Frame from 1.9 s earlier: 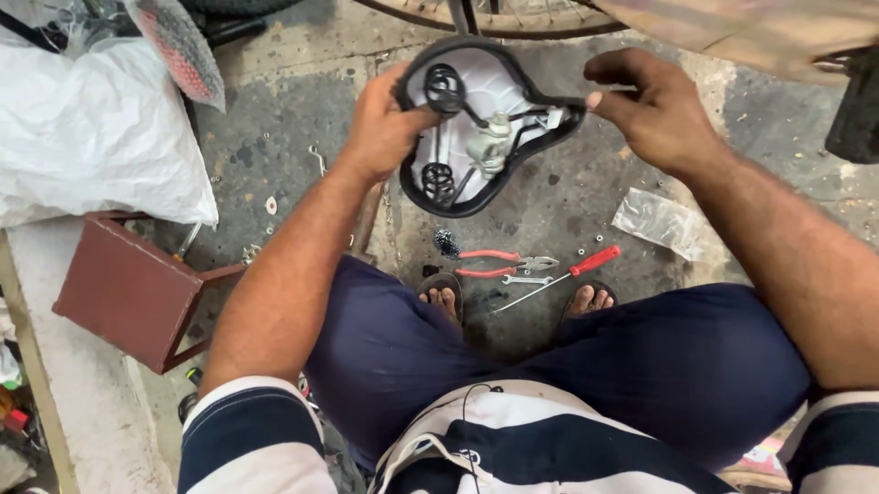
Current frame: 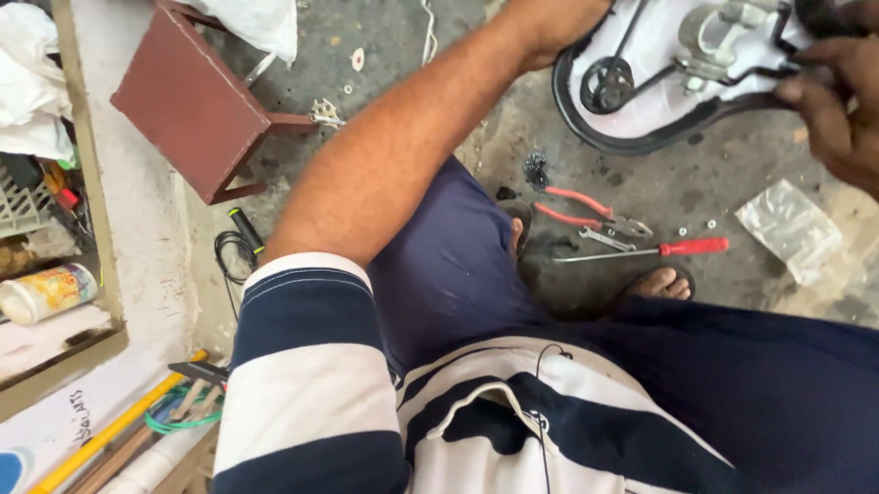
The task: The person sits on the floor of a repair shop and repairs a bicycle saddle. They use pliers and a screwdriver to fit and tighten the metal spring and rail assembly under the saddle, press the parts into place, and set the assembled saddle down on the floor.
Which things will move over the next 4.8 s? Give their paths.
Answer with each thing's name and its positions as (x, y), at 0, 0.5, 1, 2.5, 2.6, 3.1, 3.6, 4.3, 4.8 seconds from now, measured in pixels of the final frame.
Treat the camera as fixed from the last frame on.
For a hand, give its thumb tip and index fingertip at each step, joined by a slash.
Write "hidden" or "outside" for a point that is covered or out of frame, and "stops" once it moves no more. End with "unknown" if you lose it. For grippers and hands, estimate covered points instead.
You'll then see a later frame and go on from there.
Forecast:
black bicycle saddle with white underside: (680, 62) (592, 74) (569, 90) (563, 84) (563, 84) (563, 84) (566, 104) stops
left hand: outside (581, 52)/(575, 11) (486, 70)/(475, 50) (340, 58)/(335, 49) (340, 56)/(327, 42) (535, 105)/(533, 94) (546, 137)/(557, 83) (564, 136)/(578, 78) (564, 135)/(578, 79)
right hand: (793, 86)/(811, 61) (646, 130)/(655, 71) (601, 140)/(609, 94) (604, 136)/(599, 109) (604, 135)/(592, 107) (531, 110)/(538, 94) (630, 132)/(633, 124) (624, 142)/(628, 127) (609, 135)/(614, 124)

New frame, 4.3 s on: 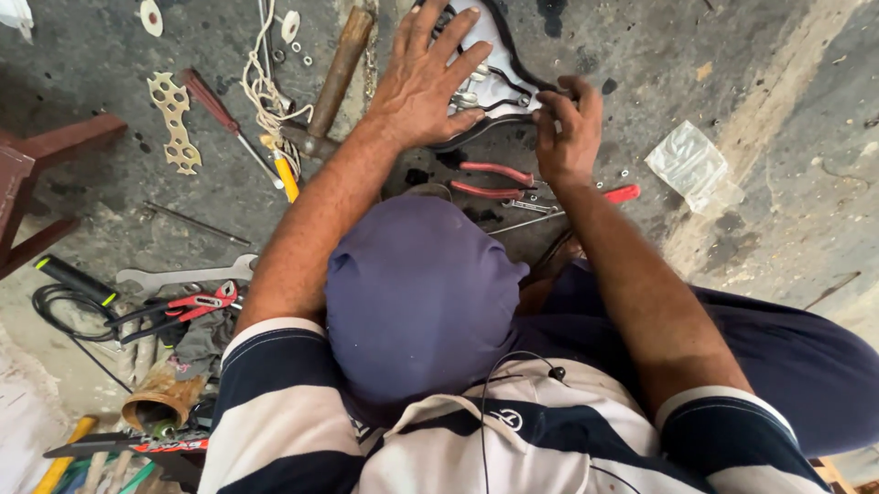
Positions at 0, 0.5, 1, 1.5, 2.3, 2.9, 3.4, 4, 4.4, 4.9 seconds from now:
black bicycle saddle with white underside: (478, 75) (476, 75) (473, 78) (454, 83) stops
left hand: (477, 118)/(485, 47) (476, 116)/(485, 48) (480, 116)/(488, 46) (294, 89)/(278, 74) (315, 54)/(290, 27) (309, 34)/(312, 35) (471, 63)/(476, 52) (491, 56)/(493, 38) (486, 58)/(467, 29) (487, 71)/(482, 42)
right hand: (538, 112)/(541, 96) (523, 106)/(527, 95) (538, 114)/(540, 93) (575, 66)/(579, 49) (558, 82)/(562, 70) (541, 93)/(548, 75) (486, 88)/(492, 53) (506, 75)/(506, 46) (505, 78)/(507, 53) (504, 83)/(506, 61)

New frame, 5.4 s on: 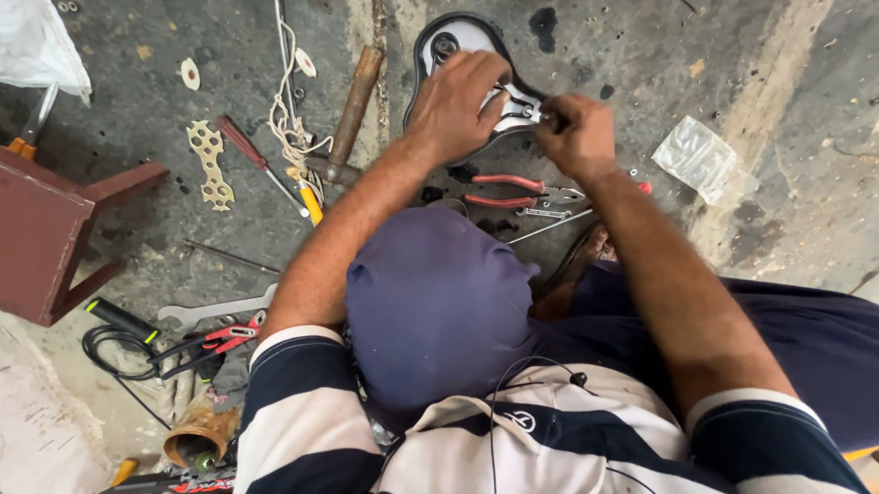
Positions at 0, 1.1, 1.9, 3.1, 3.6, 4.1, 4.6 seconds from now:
left hand: (506, 102)/(502, 76) (482, 129)/(496, 76) stops
right hand: (546, 121)/(545, 108) (527, 113)/(541, 118) (560, 129)/(534, 104) (534, 115)/(539, 106) stops

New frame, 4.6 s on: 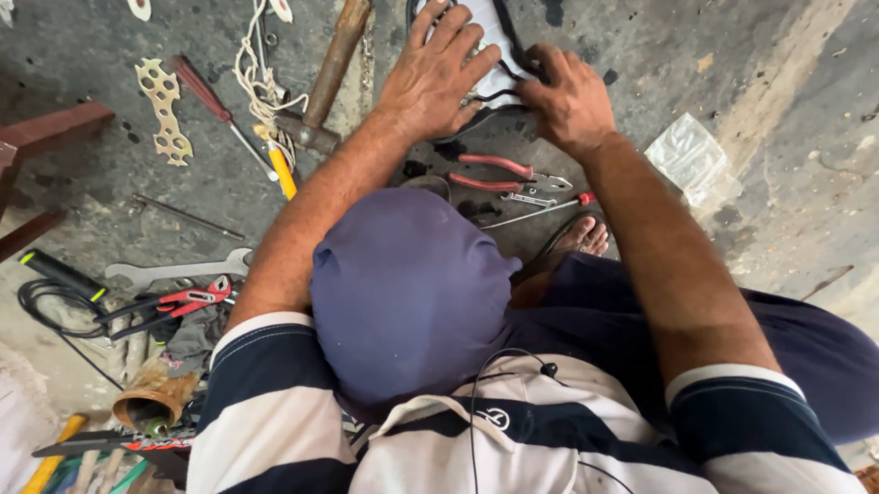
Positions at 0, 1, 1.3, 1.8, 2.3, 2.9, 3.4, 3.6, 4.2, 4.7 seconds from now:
black bicycle saddle with white underside: (474, 63) (476, 65) (476, 65) (477, 67) (477, 87) (470, 64) stops
small silver wrench: (527, 199) (527, 199) (527, 199) (527, 199) (527, 199) (535, 160) (541, 125) (544, 110) (558, 92) (569, 77)
right hand: (522, 96)/(521, 87) (525, 102)/(523, 94) (528, 102)/(525, 93) (534, 105)/(525, 93) (529, 118)/(526, 105) (498, 217)/(500, 209) (512, 172)/(515, 161) (556, 119)/(547, 105) (533, 89)/(534, 85) (544, 112)/(572, 76)

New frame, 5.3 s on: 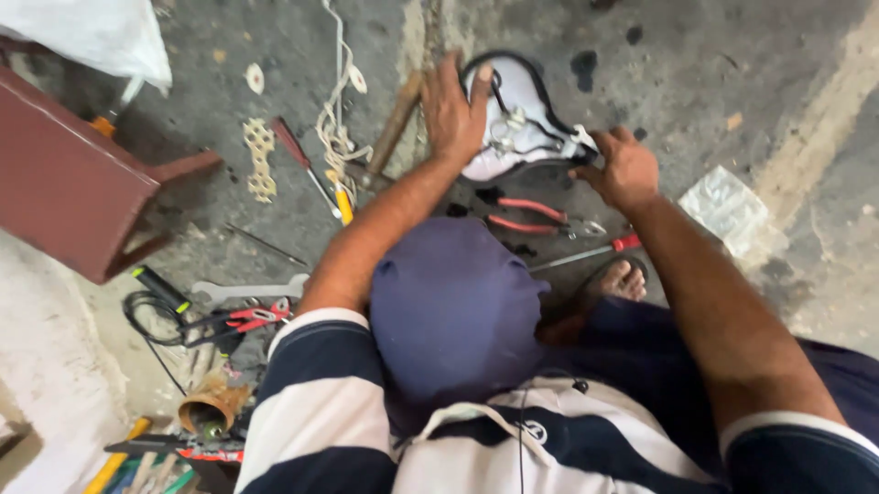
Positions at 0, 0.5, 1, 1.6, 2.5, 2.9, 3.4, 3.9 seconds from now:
small silver wrench: (586, 140) (578, 149) (569, 158) (572, 155) (575, 151) (571, 154) (568, 157) hidden
left hand: (491, 66)/(457, 39) (525, 136)/(504, 73) stops
right hand: (572, 176)/(587, 134) (588, 147)/(578, 145) (569, 159)/(578, 161) (571, 142)/(581, 133) (568, 151)/(589, 151) (575, 147)/(589, 140) (570, 160)/(583, 172) (568, 144)/(586, 143)

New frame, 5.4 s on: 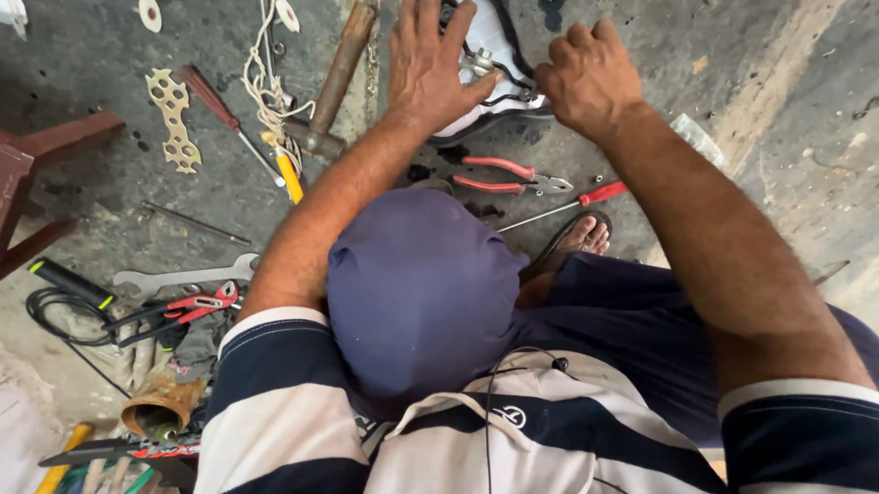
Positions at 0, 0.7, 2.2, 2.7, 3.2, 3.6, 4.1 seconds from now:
small silver wrench: hidden (536, 104) (481, 158) (480, 165) (471, 157) (450, 144) (422, 128)
left hand: (493, 77)/(469, 5) (491, 79)/(466, 19) (505, 179)/(502, 165) (501, 184)/(498, 171) (497, 176)/(494, 161) (489, 145)/(488, 122) (411, 67)/(454, 79)
right hand: (545, 85)/(548, 86) (541, 103)/(556, 104) (541, 209)/(538, 202) (524, 188)/(529, 183) (620, 153)/(622, 143) (612, 154)/(625, 148) (555, 94)/(564, 83)

